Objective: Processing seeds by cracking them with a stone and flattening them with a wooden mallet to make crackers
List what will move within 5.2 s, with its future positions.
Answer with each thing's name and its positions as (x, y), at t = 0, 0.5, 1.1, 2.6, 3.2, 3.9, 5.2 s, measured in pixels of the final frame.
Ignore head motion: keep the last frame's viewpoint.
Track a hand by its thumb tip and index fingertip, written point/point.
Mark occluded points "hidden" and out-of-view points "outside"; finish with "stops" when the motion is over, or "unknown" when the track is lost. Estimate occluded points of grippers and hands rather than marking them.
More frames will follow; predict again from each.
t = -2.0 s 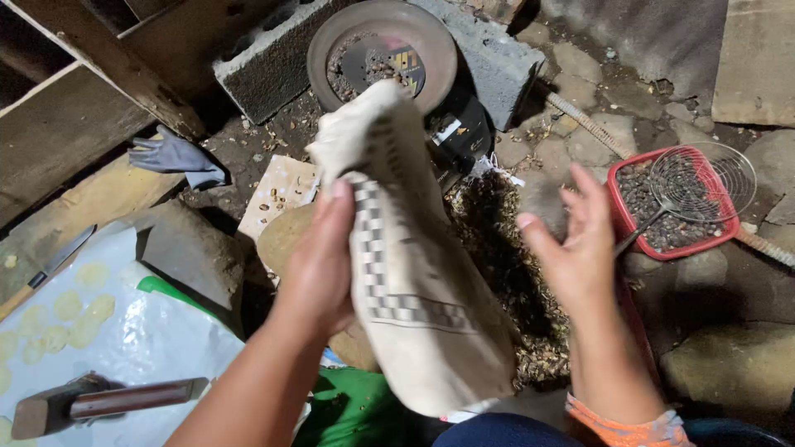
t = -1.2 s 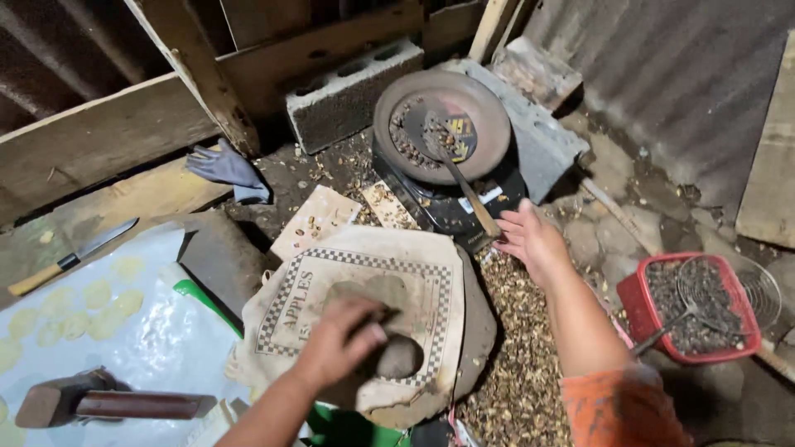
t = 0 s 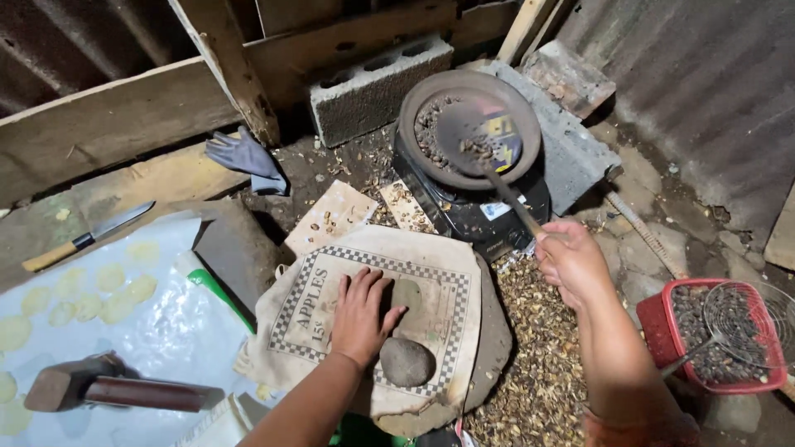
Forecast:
round gray stone: (406, 363) (406, 363) (406, 363) (406, 363) (406, 363) (448, 316) (433, 303)
perforated metal spatula with wooden handle: (488, 170) (495, 169) (484, 172) (471, 157) (498, 164) stops
left hand: (406, 308)/(390, 278) (408, 308)/(388, 275) (409, 311)/(386, 275) (396, 306)/(397, 293) (394, 309)/(390, 291) (411, 307)/(406, 297) (399, 304)/(393, 297)
right hand: (542, 235)/(545, 224) (550, 237)/(554, 227) (542, 246)/(545, 233) (511, 207)/(511, 193) (461, 261)/(462, 243) (434, 328)/(442, 299) (414, 309)/(429, 289)

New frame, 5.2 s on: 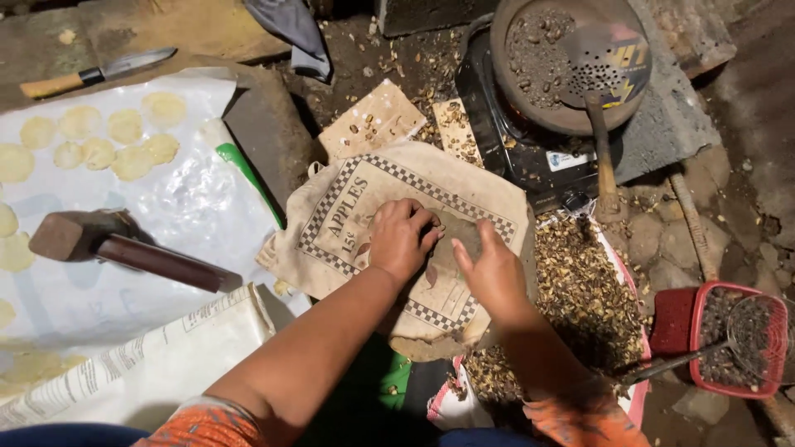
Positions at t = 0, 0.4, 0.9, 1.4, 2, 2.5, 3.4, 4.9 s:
round gray stone: (470, 241) (434, 232) (461, 235) (423, 246) (451, 217) (450, 217) (436, 223) (423, 218)
left hand: (435, 234)/(431, 225) (411, 236)/(416, 217) (418, 225)/(419, 214) (416, 219)/(416, 213) (422, 227)/(426, 217) (419, 222)/(416, 214) (408, 222)/(407, 219) (397, 220)/(396, 213)
right hand: (458, 244)/(476, 226) (433, 241)/(446, 217) (447, 242)/(464, 225) (412, 260)/(431, 237) (438, 226)/(456, 195) (438, 224)/(452, 203) (432, 229)/(436, 206) (420, 231)/(433, 205)

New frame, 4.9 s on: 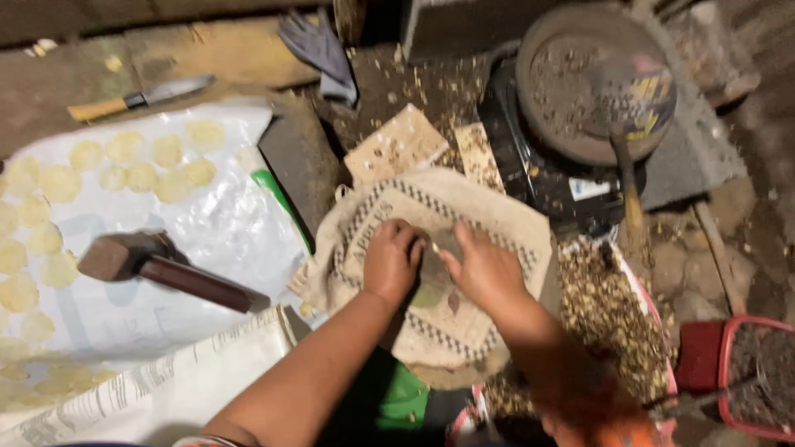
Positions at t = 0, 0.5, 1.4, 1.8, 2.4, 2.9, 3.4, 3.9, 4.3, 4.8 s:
round gray stone: (448, 243) (447, 234) (441, 229) (487, 236) (470, 239) (509, 233) (513, 246) stops
handful of pale yellow seed kernels: (454, 272) (454, 272) (454, 272) (454, 272) (454, 272) (454, 272) (454, 272) (454, 272) (447, 276) (438, 281)
left hand: (423, 244)/(422, 238) (411, 260)/(419, 246) (412, 263)/(418, 252) (444, 244)/(451, 219) (433, 266)/(432, 231) (441, 264)/(447, 255) (417, 252)/(415, 260) (428, 301)/(427, 295) (425, 244)/(423, 235) (415, 253)/(432, 256)
right hand: (447, 257)/(459, 232) (442, 244)/(455, 219) (435, 237)/(449, 216) (480, 241)/(498, 221) (458, 246)/(471, 226) (500, 255)/(501, 215) (490, 284)/(486, 283) (465, 279)/(463, 271) (455, 285)/(456, 277) (458, 271)/(447, 257)

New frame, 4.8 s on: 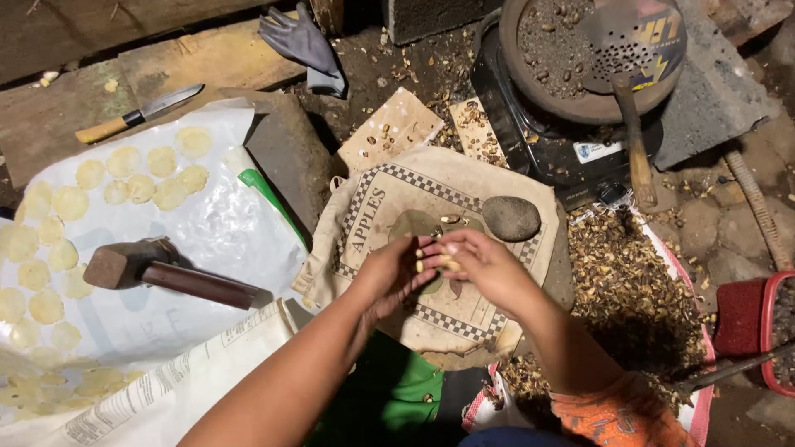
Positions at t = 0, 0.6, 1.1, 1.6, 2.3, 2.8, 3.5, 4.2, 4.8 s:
brown mallet with wooden handle: (158, 273) (158, 273) (158, 273) (158, 273) (158, 273) (128, 273) (157, 108) (180, 150) (176, 156)
handful of pale yellow seed kernels: (435, 262) (395, 266) (396, 271) (407, 279) (414, 274) outside hidden hidden hidden
left hand: (408, 235)/(429, 238) (392, 243)/(405, 245) (391, 246)/(405, 246) (405, 256)/(419, 255) (418, 257)/(435, 251) outside (215, 184)/(211, 186) (187, 194)/(180, 190) (154, 222)/(148, 218)
right hand: (452, 250)/(441, 237) (458, 243)/(457, 243) (448, 262)/(454, 259) (487, 251)/(475, 240) (468, 259)/(451, 231) (158, 291)/(172, 261) (175, 146)/(191, 162) (185, 184)/(225, 170) (181, 186)/(222, 168)

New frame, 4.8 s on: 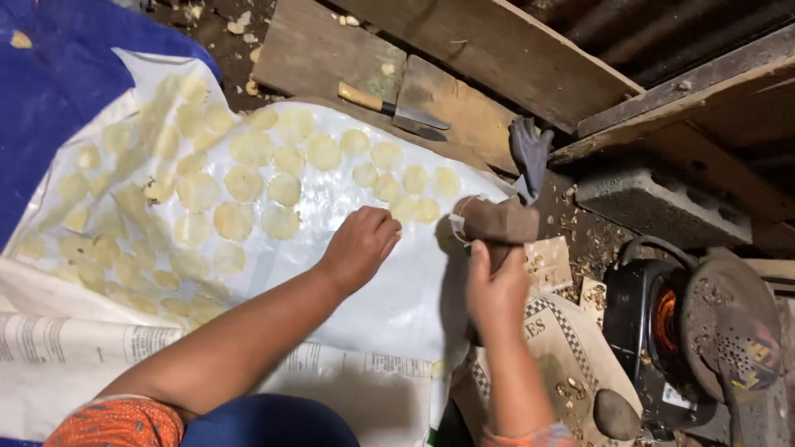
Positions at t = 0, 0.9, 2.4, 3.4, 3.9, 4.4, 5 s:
brown mallet with wooden handle: (496, 227) (467, 225) (460, 222) (403, 243) (526, 235) (421, 225) (402, 233)
left hand: (401, 237)/(397, 228) (370, 235)/(370, 230) (363, 238)/(364, 234) (345, 242)/(346, 233) (378, 242)/(370, 234) (350, 214)/(348, 211) (345, 216)/(342, 217)
right hand: (469, 242)/(495, 247) (445, 241)/(472, 242) (435, 238)/(463, 234) (394, 268)/(427, 255) (490, 262)/(508, 246) (406, 251)/(432, 261) (397, 251)/(416, 252)

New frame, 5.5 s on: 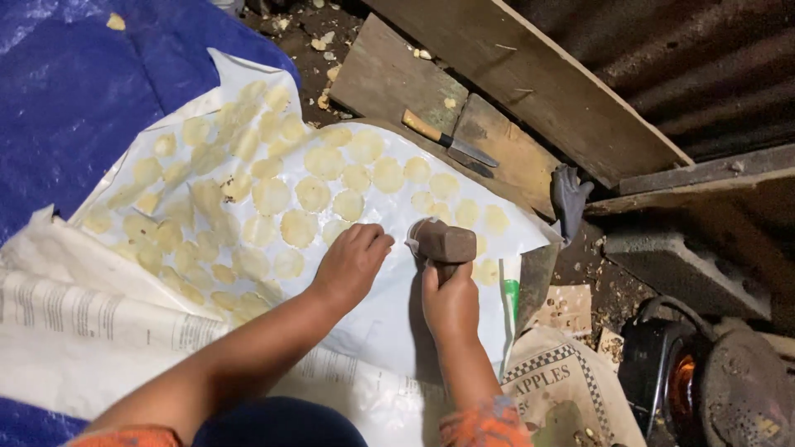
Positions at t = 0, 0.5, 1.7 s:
brown mallet with wooden handle: (443, 245) (570, 234) (573, 247)
left hand: (387, 248)/(390, 241) (409, 248)/(427, 232) (412, 243)/(432, 224)
right hand: (432, 268)/(458, 261) (537, 261)/(547, 263) (528, 266)/(517, 285)

